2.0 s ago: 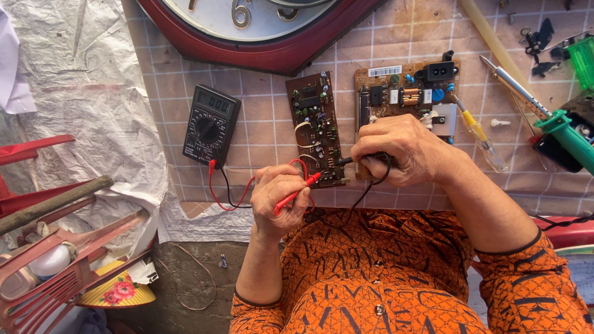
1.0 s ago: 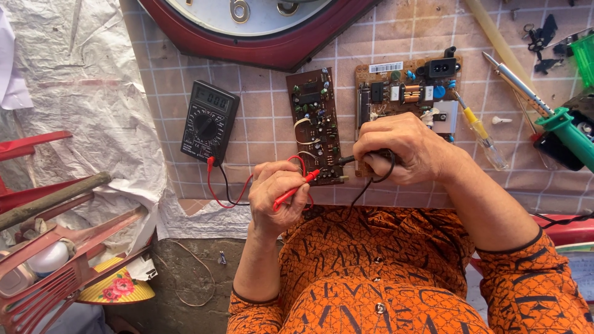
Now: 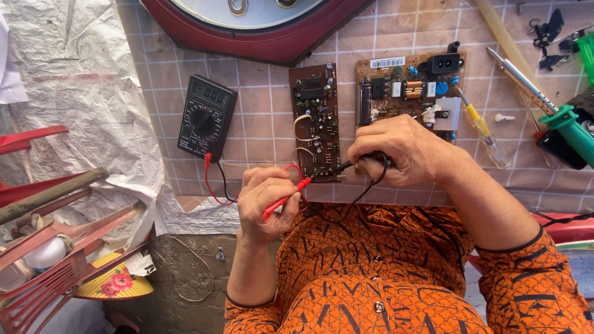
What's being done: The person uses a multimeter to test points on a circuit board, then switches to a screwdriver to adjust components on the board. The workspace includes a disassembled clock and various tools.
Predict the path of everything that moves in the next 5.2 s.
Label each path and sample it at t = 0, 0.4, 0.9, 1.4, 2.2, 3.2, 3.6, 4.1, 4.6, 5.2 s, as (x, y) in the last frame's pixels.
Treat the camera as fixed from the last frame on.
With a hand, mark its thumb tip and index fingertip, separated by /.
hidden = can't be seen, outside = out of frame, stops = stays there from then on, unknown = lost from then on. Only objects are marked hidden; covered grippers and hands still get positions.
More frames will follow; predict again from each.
red test probe: (287, 197) (295, 194) (286, 197) (286, 194) (282, 202) (292, 199) (292, 205) (306, 205) (318, 206) (318, 210)
black test probe: (351, 163) (350, 164) (348, 165) (345, 174) (346, 167) (352, 169) (353, 169) (353, 167) (353, 171) (363, 197)
left hand: (301, 192)/(299, 192) (310, 192)/(307, 191) (298, 191)/(297, 190) (299, 191)/(297, 190) (295, 198)/(293, 196) (304, 196)/(302, 192) (305, 203)/(303, 200) (318, 204)/(317, 200) (326, 209)/(327, 207) (321, 220)/(325, 214)
right hand: (358, 159)/(357, 165) (354, 161)/(356, 165) (353, 168)/(355, 168) (344, 174)/(344, 175) (349, 165)/(354, 166) (353, 166)/(358, 170) (355, 166)/(358, 169) (354, 164)/(358, 166) (354, 170)/(358, 172) (378, 211)/(376, 208)

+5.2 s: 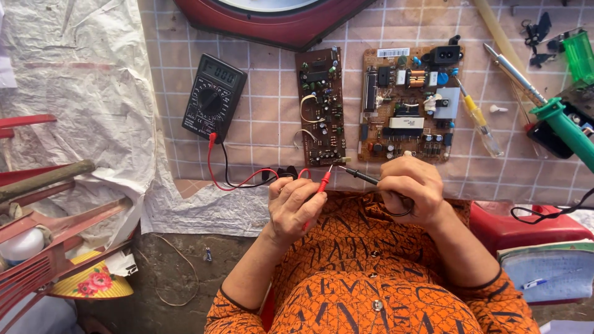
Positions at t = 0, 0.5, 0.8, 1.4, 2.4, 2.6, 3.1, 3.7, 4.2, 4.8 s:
red test probe: (320, 190) (309, 191) (303, 189) (302, 187) (294, 185) (294, 185) (293, 181) (312, 169) (315, 164) (313, 163)
black test probe: (366, 177) (363, 179) (360, 176) (351, 178) (351, 176) (351, 176) (358, 173) (356, 164) stops
left hand: (323, 201)/(328, 195) (315, 197)/(317, 193) (311, 193)/(312, 188) (310, 189)/(310, 186) (302, 184)/(301, 181) (304, 184)/(303, 181) (303, 181)/(302, 176) (322, 171)/(321, 167) (326, 165)/(325, 161) (326, 164)/(322, 158)
right hand: (380, 190)/(378, 189) (374, 194)/(373, 192) (373, 190)/(373, 189) (361, 196)/(359, 193) (362, 193)/(360, 189) (362, 192)/(360, 189) (370, 191)/(368, 186) (364, 180)/(362, 173) stops

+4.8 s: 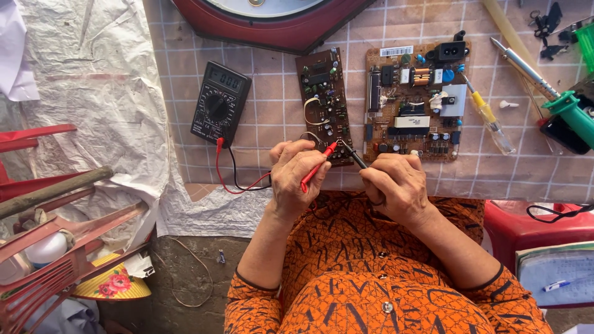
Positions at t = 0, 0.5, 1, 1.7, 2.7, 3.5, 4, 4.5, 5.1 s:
red test probe: (319, 163) (306, 175) (258, 129) (252, 147) (246, 137) stops
black test probe: (359, 161) (366, 162) (369, 166) (263, 112) (261, 122) stops
black digital multimeter: (221, 104) (221, 104) (219, 101) (219, 105) (227, 102) (227, 98) (225, 97) (231, 103) (231, 91)
left hand: (331, 164)/(328, 159) (312, 172)/(306, 169) (261, 122)/(252, 119) (272, 174)/(245, 139) (220, 106)/(201, 87) (223, 101)/(220, 99) (222, 100)/(215, 95) (224, 117)/(207, 102) (209, 103)/(214, 107)
right hand: (366, 179)/(364, 175) (377, 178)/(370, 180) (378, 181)/(374, 183) (258, 143)/(255, 143) (410, 172)/(395, 169) (398, 198)/(382, 199) (390, 206)/(373, 207) (255, 116)/(245, 117) (261, 99)/(222, 67)

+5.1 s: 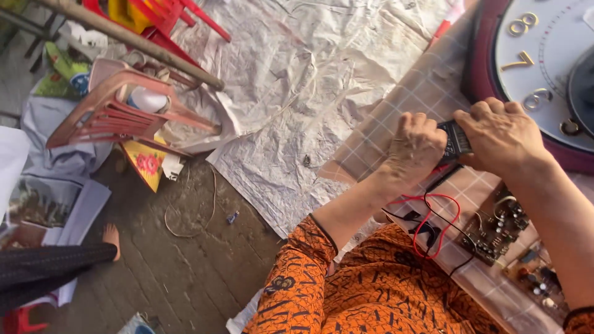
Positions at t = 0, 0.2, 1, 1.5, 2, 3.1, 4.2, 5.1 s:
black digital multimeter: (450, 141) (451, 141) (434, 146) stops
left hand: (435, 137)/(434, 141) (439, 137)/(439, 140) (482, 264)/(485, 245) (470, 248)/(469, 243) (531, 276)/(534, 260) (540, 309)/(544, 302) outside outside
right hand: (462, 164)/(461, 123) (460, 164)/(463, 126) outside outside outside outside outside outside

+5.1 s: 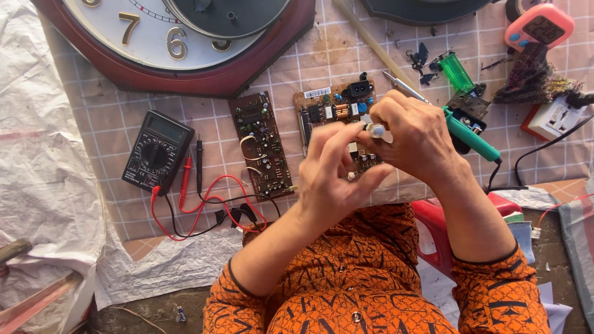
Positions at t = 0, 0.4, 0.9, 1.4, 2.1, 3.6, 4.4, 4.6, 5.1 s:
yellow clear-handled screwdriver: (377, 131) hidden hidden hidden hidden hidden (436, 132) (437, 147) (435, 150)
left hand: (384, 165)/(358, 129) (382, 120)/(395, 104) (392, 130)/(411, 114) (392, 134)/(413, 117) (397, 132)/(415, 120) (398, 136)/(414, 123) (365, 124)/(366, 129) (365, 120)/(362, 129) (371, 127)/(369, 132)
right hand: (358, 131)/(376, 122) (378, 127)/(380, 117) (372, 129)/(375, 126) (374, 131)/(376, 124) (369, 135)/(368, 125) (371, 131)/(376, 125) (427, 133)/(431, 126) (435, 148)/(437, 140) (434, 152)/(440, 141)

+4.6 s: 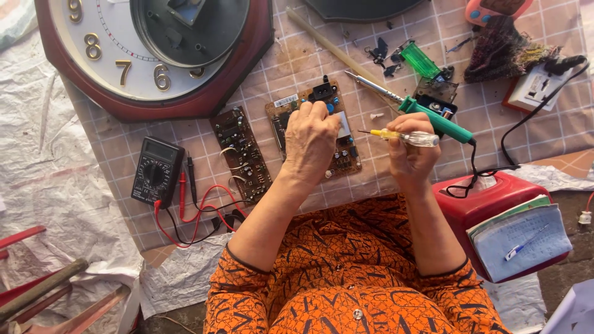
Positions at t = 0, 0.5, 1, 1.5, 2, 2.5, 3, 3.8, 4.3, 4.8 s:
yellow clear-handled screwdriver: (399, 136) (398, 141) (404, 145) (398, 148) (403, 143) (393, 147) (373, 178) (339, 183) (343, 191) hidden
left hand: (332, 120)/(330, 128) (338, 125)/(336, 130) (314, 216)/(316, 206) (305, 202)/(309, 192) (306, 203)/(310, 193) (329, 211)/(336, 201) (325, 208)/(334, 198) (324, 209)/(331, 202) (334, 186)/(336, 177) (337, 186)/(343, 181)
right hand: (391, 137)/(398, 130) (389, 141)/(397, 130) (412, 144)/(426, 133) (408, 149)/(416, 133) (406, 147)/(421, 134) (397, 150)/(408, 139) (367, 184)/(377, 173) (326, 181)/(331, 174) (327, 178)/(323, 167) (329, 188)/(327, 169)

